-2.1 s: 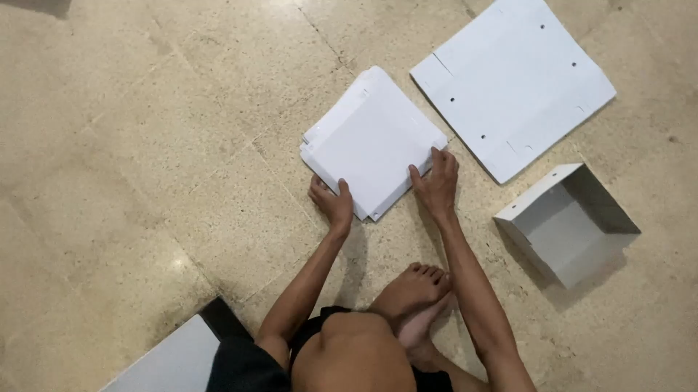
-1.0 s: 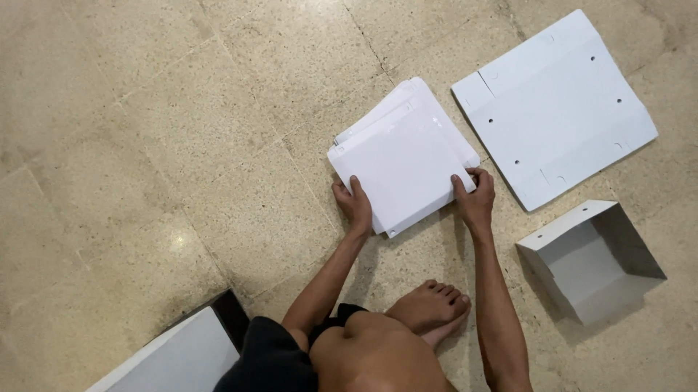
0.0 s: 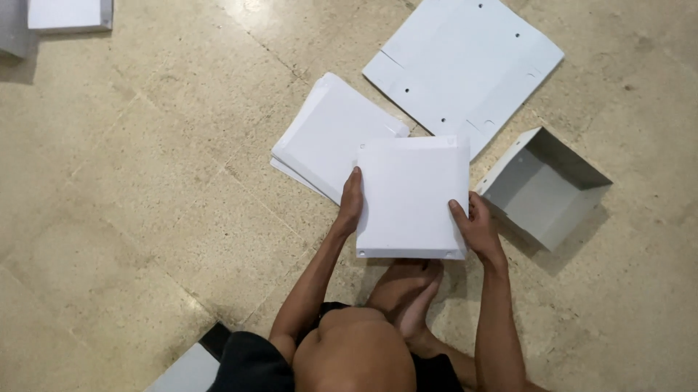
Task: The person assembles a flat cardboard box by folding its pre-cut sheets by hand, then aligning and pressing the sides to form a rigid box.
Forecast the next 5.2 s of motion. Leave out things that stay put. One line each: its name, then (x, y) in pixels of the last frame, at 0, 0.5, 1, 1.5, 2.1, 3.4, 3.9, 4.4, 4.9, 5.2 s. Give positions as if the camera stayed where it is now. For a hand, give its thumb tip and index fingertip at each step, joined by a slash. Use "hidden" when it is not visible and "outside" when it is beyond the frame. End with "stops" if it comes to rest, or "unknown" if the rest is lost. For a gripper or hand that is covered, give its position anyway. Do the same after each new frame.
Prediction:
white and grey cardboard lid sheet: (412, 197) (480, 249) (528, 296) (525, 287) (587, 280) (514, 225) (512, 225) (512, 230) stops
open grey cardboard box: (543, 187) (543, 187) (543, 187) (575, 159) (600, 133) (582, 138) stops
left hand: (356, 164)/(357, 166) (446, 191)/(442, 192) (502, 220)/(519, 202) (539, 185)/(534, 181) (554, 161)/(558, 133) (485, 189)/(492, 171) (491, 170)/(501, 156) (494, 168)/(495, 167) (485, 180)/(489, 177) (484, 181)/(489, 175)
right hand: (454, 201)/(453, 198) (509, 268)/(498, 265) (564, 327)/(548, 319) (564, 318)/(547, 309) (604, 298)/(604, 290) (560, 233)/(573, 225) (573, 217)/(582, 203) (578, 227)/(575, 224) (569, 228)/(571, 224) (560, 232)/(570, 225)

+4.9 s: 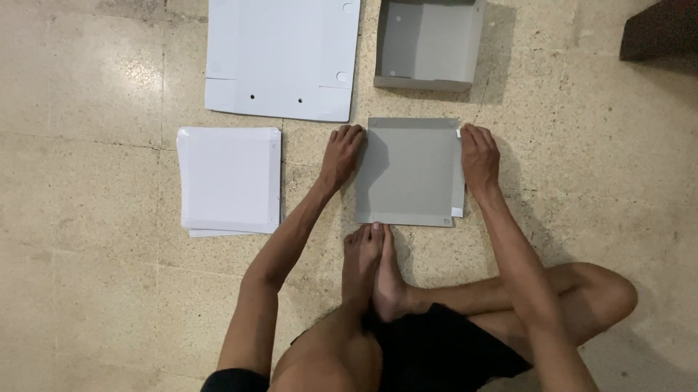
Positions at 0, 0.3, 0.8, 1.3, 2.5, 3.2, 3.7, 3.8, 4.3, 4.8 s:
left hand: (363, 142)/(365, 136) (363, 143)/(364, 135) (367, 131)/(367, 129) (371, 123)/(381, 109) (416, 149)/(422, 123) (408, 155)/(399, 125) (418, 150)/(419, 123) (416, 149)/(417, 123) (396, 134)/(399, 113) (374, 179)/(370, 156)
right hand: (462, 137)/(463, 131) (454, 146)/(463, 132) (460, 138)/(465, 130) (464, 129)/(456, 108) (415, 143)/(423, 121) (434, 146)/(451, 123) (430, 146)/(445, 124) (430, 148)/(447, 128) (419, 145)/(423, 126) (401, 157)/(387, 140)

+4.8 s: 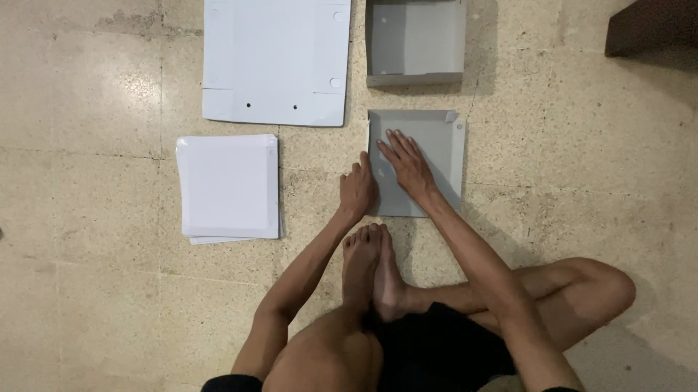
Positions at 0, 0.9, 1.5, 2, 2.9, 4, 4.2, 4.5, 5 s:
left hand: (367, 179)/(363, 157) (376, 143)/(377, 122) (379, 116)/(380, 111) (377, 139)/(378, 136) (383, 154)/(386, 128) (391, 149)/(396, 127) (385, 146)/(385, 129) (374, 144)/(375, 138) (381, 164)/(363, 154)
right hand: (393, 156)/(378, 140) (438, 141)/(444, 122) (450, 126)/(448, 115) (446, 138)/(445, 132) (440, 154)/(449, 136) (437, 151)/(450, 131) (433, 138)/(441, 113) (419, 122)/(440, 97) (390, 144)/(412, 120)

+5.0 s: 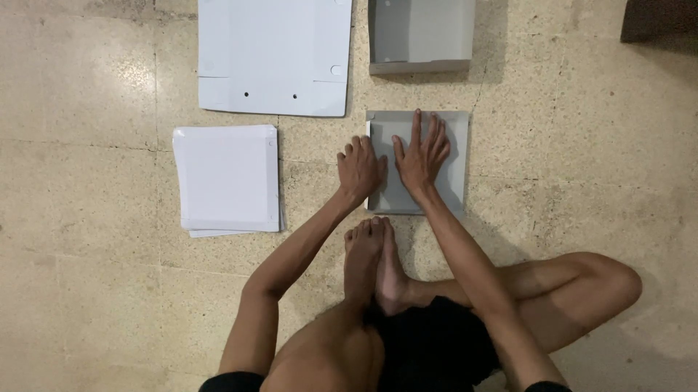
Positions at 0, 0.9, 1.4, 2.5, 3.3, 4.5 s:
white and grey cardboard lid sheet: (418, 162) (407, 174) (410, 174) (412, 172) (411, 174) (418, 152)
left hand: (383, 157)/(365, 146) (369, 139)/(377, 128) (390, 162)/(401, 134) (404, 158)/(414, 132) (400, 161)/(417, 137) (372, 176)/(368, 157)
right hand: (393, 136)/(417, 111) (433, 139)/(434, 129) (407, 151)/(418, 129) (411, 154)/(417, 132) (418, 161)/(430, 137) (396, 149)/(393, 124)

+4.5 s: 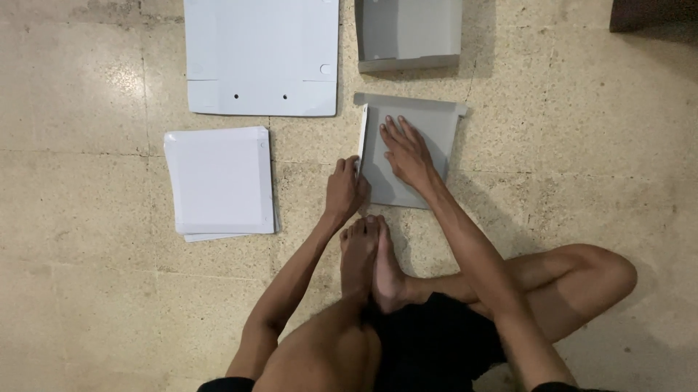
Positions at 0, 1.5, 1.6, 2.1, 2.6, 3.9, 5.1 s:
white and grey cardboard lid sheet: (407, 151) (397, 162) (398, 162) (399, 168) (399, 169) (399, 168) (392, 150)
left hand: (362, 177)/(358, 159) (363, 116)/(364, 113) (364, 115)/(366, 113) (362, 123)/(365, 122) (371, 146)/(378, 122) (363, 121)/(361, 114) (350, 106)/(341, 100)
right hand: (385, 150)/(381, 124) (435, 122)/(433, 120) (436, 122)/(434, 119) (440, 126)/(438, 127) (420, 141)/(426, 132) (441, 129)/(448, 122) (439, 105)/(438, 105)

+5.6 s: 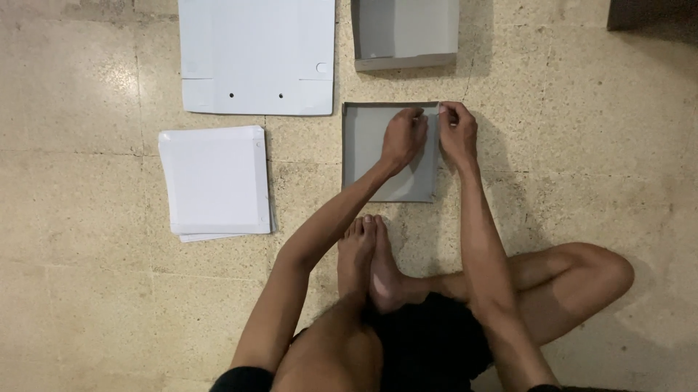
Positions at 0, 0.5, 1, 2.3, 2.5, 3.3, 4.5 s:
left hand: (423, 119)/(422, 114) (439, 108)/(437, 109) (429, 113)/(435, 109) (432, 118)/(436, 113) (432, 119)/(438, 113) (441, 122)/(438, 115) (383, 204)/(379, 203)
right hand: (444, 109)/(442, 106) (444, 116)/(440, 113) (443, 114)/(439, 115) (443, 116)/(436, 119) (442, 116)/(435, 120) (450, 110)/(434, 114) (464, 146)/(460, 143)

